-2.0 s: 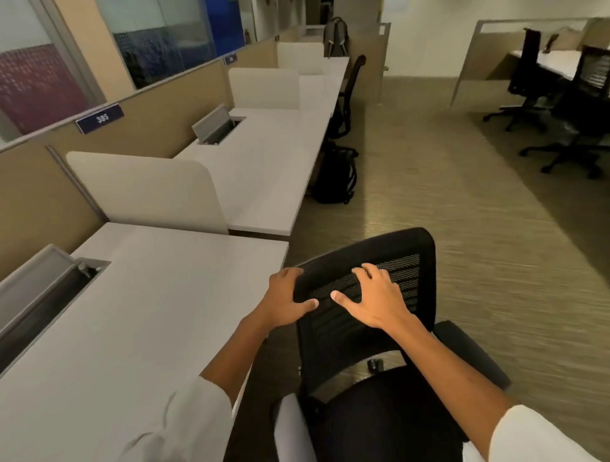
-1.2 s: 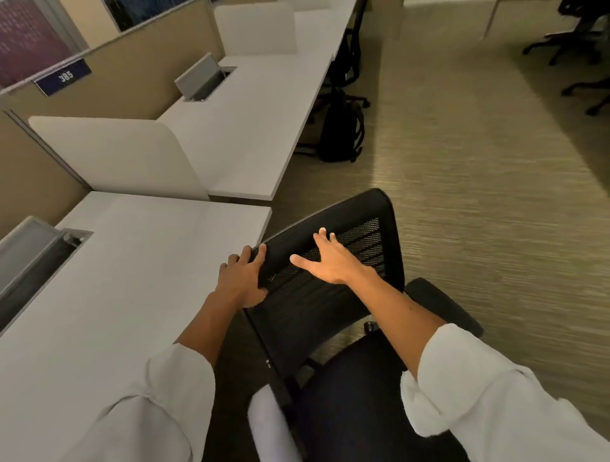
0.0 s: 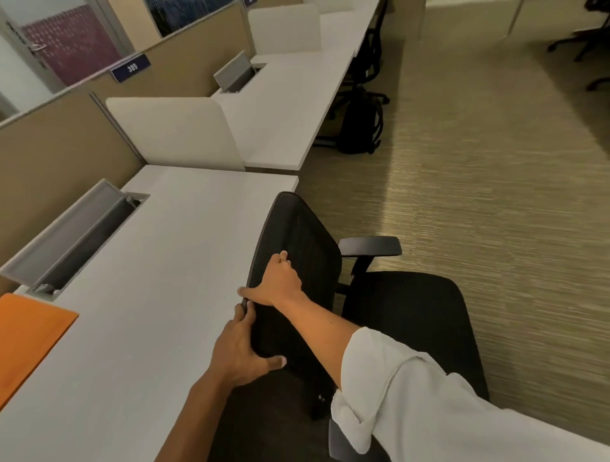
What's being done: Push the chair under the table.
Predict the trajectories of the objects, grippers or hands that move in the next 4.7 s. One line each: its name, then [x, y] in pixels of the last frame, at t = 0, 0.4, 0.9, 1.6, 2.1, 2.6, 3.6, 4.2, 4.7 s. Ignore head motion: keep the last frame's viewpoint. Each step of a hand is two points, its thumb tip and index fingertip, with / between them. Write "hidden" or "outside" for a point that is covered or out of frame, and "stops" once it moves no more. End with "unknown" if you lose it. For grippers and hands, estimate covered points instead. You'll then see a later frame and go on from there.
black mesh-back office chair: [348, 314] [349, 325] [379, 331] [505, 348] [567, 358] outside outside outside outside
left hand: [286, 356]/[253, 296] [281, 380]/[275, 320] [293, 323]/[316, 255] [458, 380]/[415, 337] [589, 411]/[495, 369] outside/[532, 362] outside outside outside
right hand: [239, 293]/[279, 252] [247, 308]/[285, 261] [299, 372]/[313, 298] [511, 402]/[462, 345] outside/[581, 347] outside outside outside outside

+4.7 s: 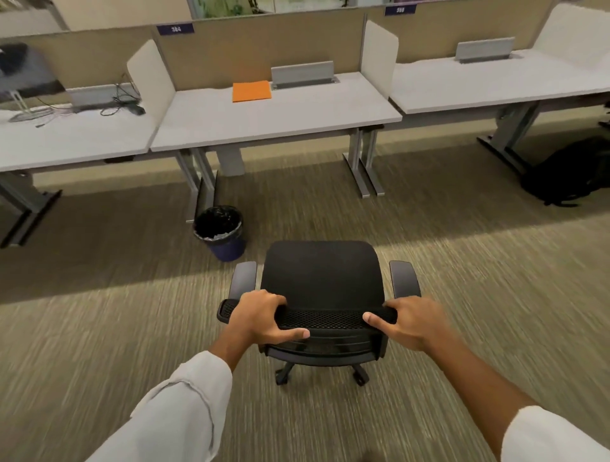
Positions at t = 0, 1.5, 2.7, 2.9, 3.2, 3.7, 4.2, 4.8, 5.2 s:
black mesh-back office chair: [322, 305] [298, 206] [322, 155] [325, 150] [324, 142] [309, 131] [285, 124] [274, 122] [276, 121]
left hand: [308, 326]/[285, 313] [280, 205]/[257, 217] [308, 151]/[289, 172] [311, 146]/[293, 167] [309, 137]/[291, 159] [289, 127]/[276, 141] [268, 114]/[257, 129] [258, 108]/[246, 114] [258, 108]/[245, 111]
right hand: [366, 314]/[388, 318] [330, 206]/[350, 217] [346, 144]/[358, 154] [347, 137]/[356, 146] [343, 129]/[352, 139] [323, 116]/[332, 126] [299, 108]/[311, 119] [291, 104]/[303, 103] [291, 104]/[303, 104]

